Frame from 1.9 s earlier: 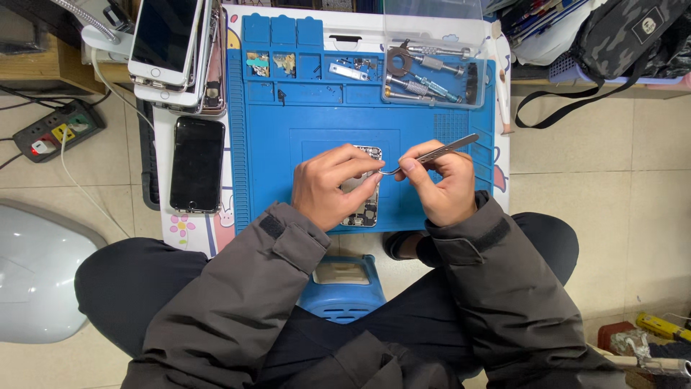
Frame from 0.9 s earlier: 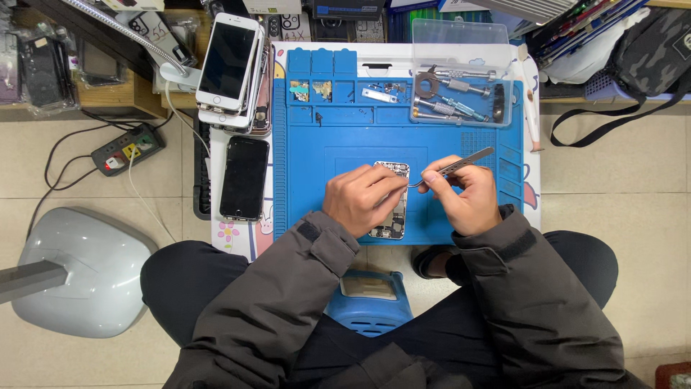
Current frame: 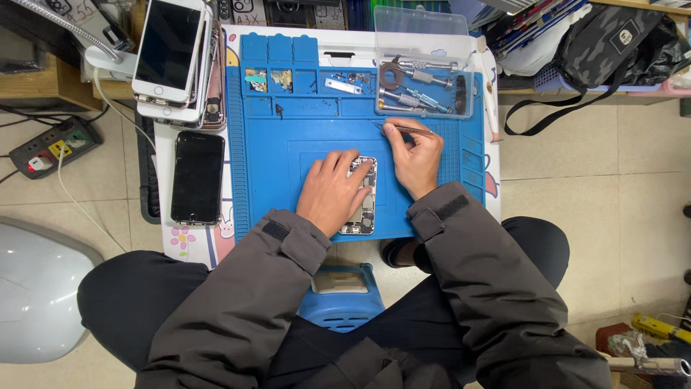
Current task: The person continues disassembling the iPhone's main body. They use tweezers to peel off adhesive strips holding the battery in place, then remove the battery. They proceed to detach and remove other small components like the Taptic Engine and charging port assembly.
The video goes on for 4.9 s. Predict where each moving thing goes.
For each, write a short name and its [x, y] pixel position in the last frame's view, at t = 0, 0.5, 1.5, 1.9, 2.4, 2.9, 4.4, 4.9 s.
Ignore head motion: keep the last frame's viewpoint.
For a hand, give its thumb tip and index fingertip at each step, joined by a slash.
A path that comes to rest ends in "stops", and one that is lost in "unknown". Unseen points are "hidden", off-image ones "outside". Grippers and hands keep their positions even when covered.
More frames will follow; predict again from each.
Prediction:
metal curved tweezers: [406, 130] [404, 131] [400, 174] [400, 170] [416, 134] [416, 117] [410, 125] [418, 172]
tiny silver metal bracket: hidden hidden hidden [373, 163] [381, 135] [376, 122] stops
right hand: [390, 125]/[385, 125] [386, 124]/[382, 121] [381, 166]/[378, 162] [384, 165]/[381, 163] [400, 130]/[394, 132] [397, 117]/[393, 118] [392, 124]/[389, 124] [398, 171]/[404, 151]

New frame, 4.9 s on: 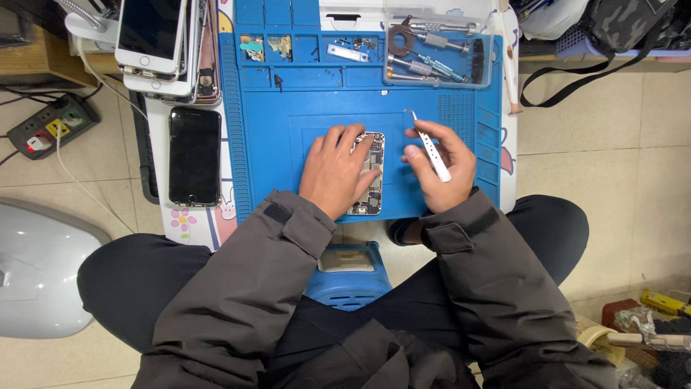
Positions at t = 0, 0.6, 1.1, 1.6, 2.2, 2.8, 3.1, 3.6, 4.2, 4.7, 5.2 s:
metal curved tweezers: [430, 148] [403, 157] [401, 157] [399, 158] [397, 162] [410, 145] [407, 140] [396, 142] [394, 143] [392, 143] [397, 139]
right hand: [408, 147]/[414, 125] [386, 151]/[383, 147] [386, 149]/[381, 146] [385, 150]/[381, 149] [384, 151]/[383, 153] [400, 140]/[394, 139] [398, 136]/[391, 134] [385, 140]/[385, 134] [387, 140]/[385, 137] [386, 142]/[387, 137] [394, 139]/[390, 135]

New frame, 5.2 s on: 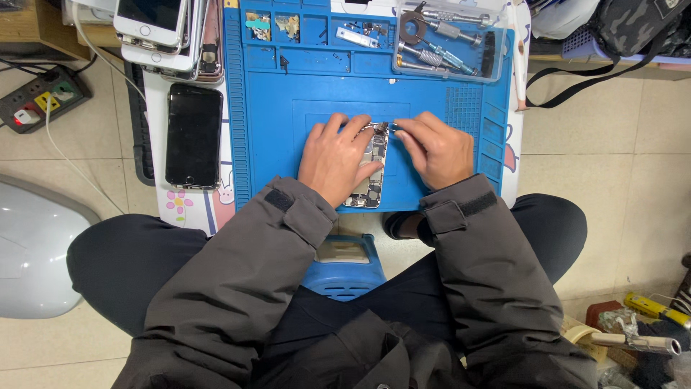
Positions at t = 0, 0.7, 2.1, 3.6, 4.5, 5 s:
metal curved tweezers: [404, 130] [411, 137] [412, 130] [427, 93] stops
small phone camera module: [383, 128] [383, 129] [376, 124] [394, 83] stops
left hand: [377, 163]/[370, 132] [378, 135]/[381, 122] [368, 126]/[378, 114] [371, 148]/[375, 133] stops
right hand: [401, 129]/[396, 125] [395, 128]/[389, 123] [402, 127]/[398, 122] [420, 84]/[414, 86] [421, 92]/[418, 91] [426, 86]/[422, 86]

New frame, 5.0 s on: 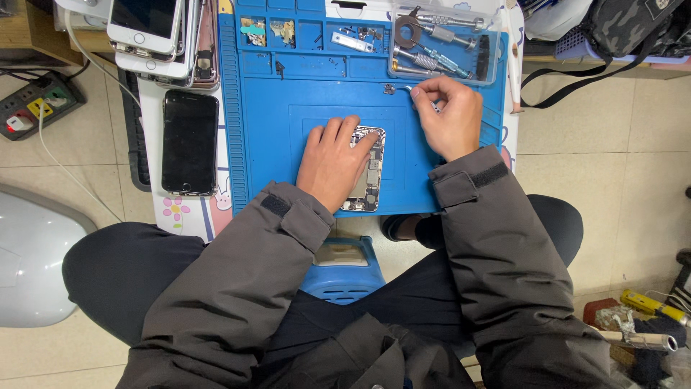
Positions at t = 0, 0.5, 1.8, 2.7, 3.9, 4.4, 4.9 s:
metal curved tweezers: [424, 98] [424, 99] [413, 104] [422, 104] [437, 114] [442, 123] [442, 123]
light blue precision screwdriver: [445, 63] [445, 63] [445, 63] [445, 63] [445, 63] [447, 61] [474, 57]
left hand: [366, 152]/[372, 137] [366, 151]/[373, 136] [366, 153]/[371, 136] [366, 153]/[373, 136] [366, 152]/[365, 133] [353, 140]/[348, 123] [360, 136]/[357, 125]
right hand: [421, 90]/[417, 90] [418, 93]/[416, 93] [404, 99]/[409, 96] [413, 98]/[417, 94] [434, 112]/[436, 103] [458, 59]/[459, 55] [474, 56]/[480, 47]

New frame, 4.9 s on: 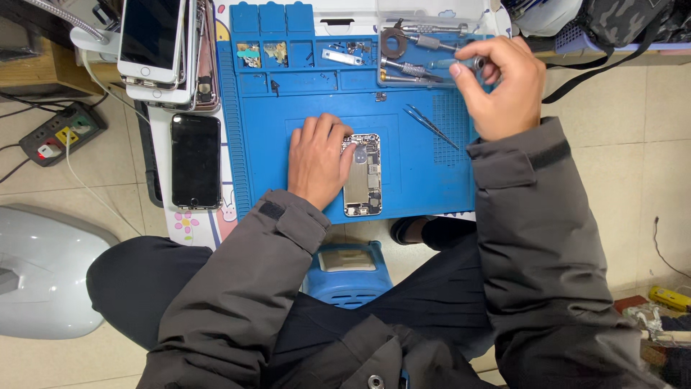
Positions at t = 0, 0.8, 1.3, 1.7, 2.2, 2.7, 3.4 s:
light blue precision screwdriver: [456, 64] [415, 126] [410, 126] [404, 127] [398, 128] [394, 130] [386, 131]
left hand: [354, 145]/[350, 135] [358, 154]/[356, 137] [357, 167]/[354, 151] [361, 177]/[358, 154] [360, 176]/[358, 155] [360, 177]/[361, 156] [360, 171]/[365, 148]
right hand: [455, 62]/[460, 54] [404, 124]/[414, 122] [399, 126]/[405, 124] [392, 129]/[396, 127] [385, 130]/[388, 128] [383, 132]/[386, 130] [373, 132]/[379, 125]

